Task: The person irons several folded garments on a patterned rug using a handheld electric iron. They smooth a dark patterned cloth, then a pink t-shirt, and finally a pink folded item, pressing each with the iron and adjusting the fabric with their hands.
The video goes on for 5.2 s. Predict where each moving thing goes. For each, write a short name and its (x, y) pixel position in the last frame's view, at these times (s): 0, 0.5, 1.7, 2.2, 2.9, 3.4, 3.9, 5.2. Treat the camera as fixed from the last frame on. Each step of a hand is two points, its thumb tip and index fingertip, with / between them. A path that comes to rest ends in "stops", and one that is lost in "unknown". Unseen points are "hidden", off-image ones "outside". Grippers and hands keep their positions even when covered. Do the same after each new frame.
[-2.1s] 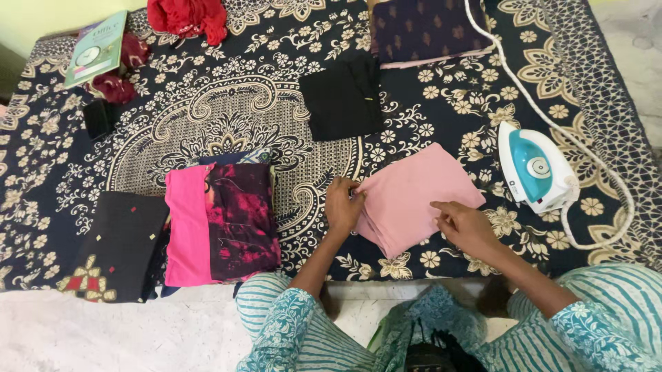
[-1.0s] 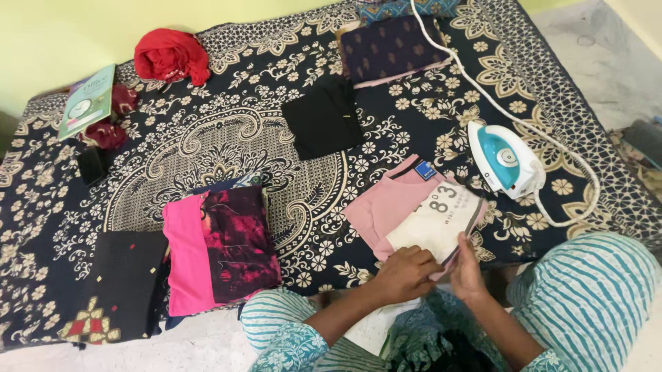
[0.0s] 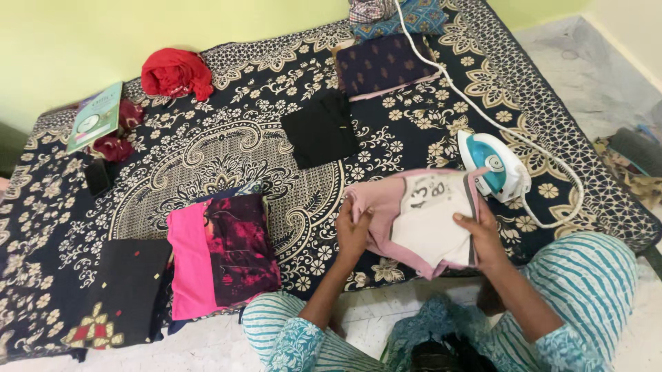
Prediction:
pink t-shirt with white number print: (416, 219) (378, 198) (384, 208) stops
white and teal electric iron: (494, 166) (494, 166) (494, 166) (494, 166) (483, 161) (488, 171) (486, 168) (432, 184)
left hand: (368, 210)/(356, 195) (332, 220)/(314, 216) (333, 243)/(318, 216) (342, 240)/(326, 213) (332, 225)/(302, 214) (332, 235)/(299, 213) (329, 232)/(304, 208) (375, 254)/(369, 219)
right hand: (455, 215)/(462, 188) (433, 198)/(439, 175) (441, 220)/(439, 193) (469, 176)/(472, 162) (491, 177)/(505, 153) (491, 175)/(506, 141) (491, 178)/(505, 137) (447, 209)/(440, 164)

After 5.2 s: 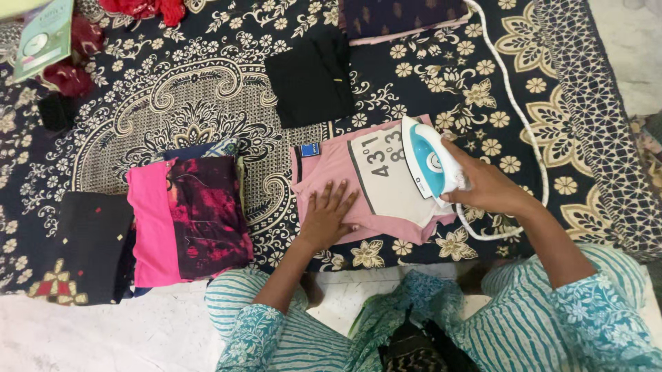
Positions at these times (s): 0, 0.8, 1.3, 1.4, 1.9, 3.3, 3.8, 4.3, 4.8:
white and teal electric iron: (432, 161) (374, 173) (390, 194) (388, 208) (378, 182) (384, 226) (335, 198) (334, 175) (343, 210)
left hand: (359, 228)/(358, 191) (350, 218)/(328, 174) (349, 211)/(324, 172) (349, 211)/(324, 172) (338, 199)/(322, 170) (327, 193)/(312, 167) (320, 195)/(305, 164) (316, 190)/(303, 163) (321, 194)/(312, 187)
right hand: (444, 192)/(445, 138) (381, 191)/(378, 152) (395, 217)/(395, 170) (394, 241)/(401, 189) (381, 201)/(389, 162) (382, 244)/(390, 199) (336, 221)/(339, 180) (337, 195)/(340, 152) (346, 238)/(345, 195)

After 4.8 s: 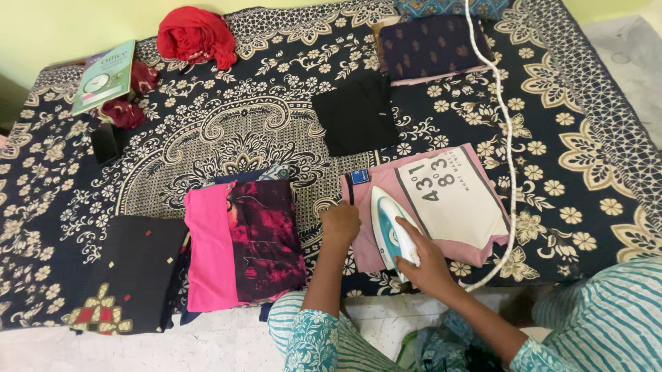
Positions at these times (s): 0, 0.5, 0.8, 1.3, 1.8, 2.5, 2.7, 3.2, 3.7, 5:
white and teal electric iron: (394, 231) (375, 200) (382, 230) (393, 214) (481, 234) (415, 194) (433, 212) (451, 218) (454, 187) (441, 209)
left hand: (359, 223)/(349, 217) (344, 211)/(340, 198) (343, 213)/(341, 194) (345, 215)/(339, 198) (366, 228)/(355, 207) (383, 242)/(380, 208) (382, 240)/(375, 203) (381, 241)/(372, 202) (376, 237)/(370, 198) (372, 244)/(364, 203)
right hand: (397, 259)/(396, 216) (377, 221)/(376, 181) (384, 259)/(381, 217) (400, 234)/(400, 195) (484, 264)/(489, 220) (419, 210)/(420, 172) (439, 232)/(440, 192) (457, 236)/(459, 198) (462, 201)/(459, 164) (455, 236)/(449, 197)

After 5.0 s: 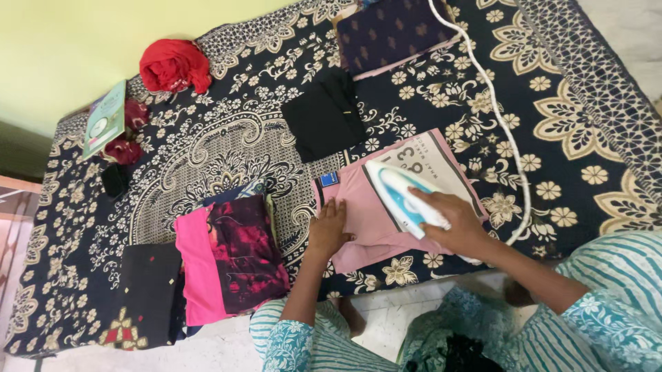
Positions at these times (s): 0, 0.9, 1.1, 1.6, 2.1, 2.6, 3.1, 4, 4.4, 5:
white and teal electric iron: (407, 199) (470, 154) (446, 173) (400, 224) (407, 209) (467, 164) (408, 217) (464, 164) (378, 212) (373, 187)
left hand: (356, 239)/(342, 199) (354, 239)/(342, 200) (355, 238)/(342, 198) (354, 239)/(340, 198) (353, 240)/(339, 199) (353, 240)/(337, 199) (354, 236)/(339, 195) (348, 231)/(326, 195) (350, 231)/(338, 212) (352, 229)/(338, 216)
right hand: (425, 225)/(413, 186) (459, 178)/(465, 135) (447, 201)/(445, 159) (416, 258)/(397, 213) (417, 232)/(405, 194) (461, 184)/(467, 145) (419, 242)/(400, 203) (461, 193)/(465, 151) (388, 230)/(375, 196) (376, 203)/(373, 167)

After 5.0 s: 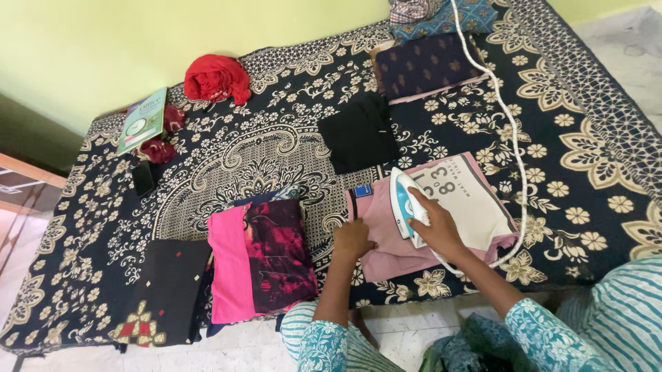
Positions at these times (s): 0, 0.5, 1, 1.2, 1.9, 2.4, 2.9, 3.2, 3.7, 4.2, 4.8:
white and teal electric iron: (410, 207) (471, 217) (393, 231) (379, 226) (444, 211) (435, 241) (464, 239) (488, 241) (520, 218) (494, 197) (555, 177)
left hand: (377, 248)/(363, 234) (377, 246)/(362, 234) (363, 245)/(361, 239) (363, 250)/(362, 239) (370, 244)/(361, 237) (379, 242)/(365, 223) (379, 250)/(362, 212) (380, 249)/(362, 211) (386, 243)/(372, 210) (393, 258)/(377, 216) (405, 246)/(391, 216)
right hand: (411, 222)/(412, 187) (469, 230)/(475, 194) (406, 250)/(399, 215) (392, 245)/(382, 211) (446, 225)/(450, 189) (438, 259)/(438, 220) (466, 257)/(462, 219) (489, 261)/(488, 222) (522, 236)/(527, 197) (501, 213)/(495, 179) (553, 193)/(559, 159)

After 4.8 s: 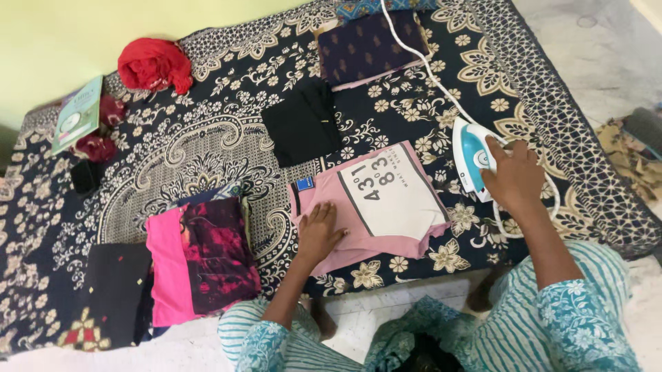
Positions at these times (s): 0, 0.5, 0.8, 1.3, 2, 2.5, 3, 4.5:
pink t-shirt with white number print: (368, 208) (368, 208) (368, 208) (368, 208) (366, 206) (372, 200) (395, 186) (397, 180)
left hand: (348, 232)/(334, 203) (436, 194)/(416, 164) (402, 198)/(387, 171) (311, 222)/(284, 213) (318, 228)/(302, 229) (336, 200)/(325, 188) (422, 210)/(415, 192) (374, 220)/(368, 206)
right hand: (481, 173)/(487, 138) (453, 178)/(454, 154) (449, 187)/(449, 163) (438, 204)/(435, 182) (430, 213)/(426, 186) (418, 202)/(416, 183) (418, 196)/(417, 172) (402, 215)/(387, 196)

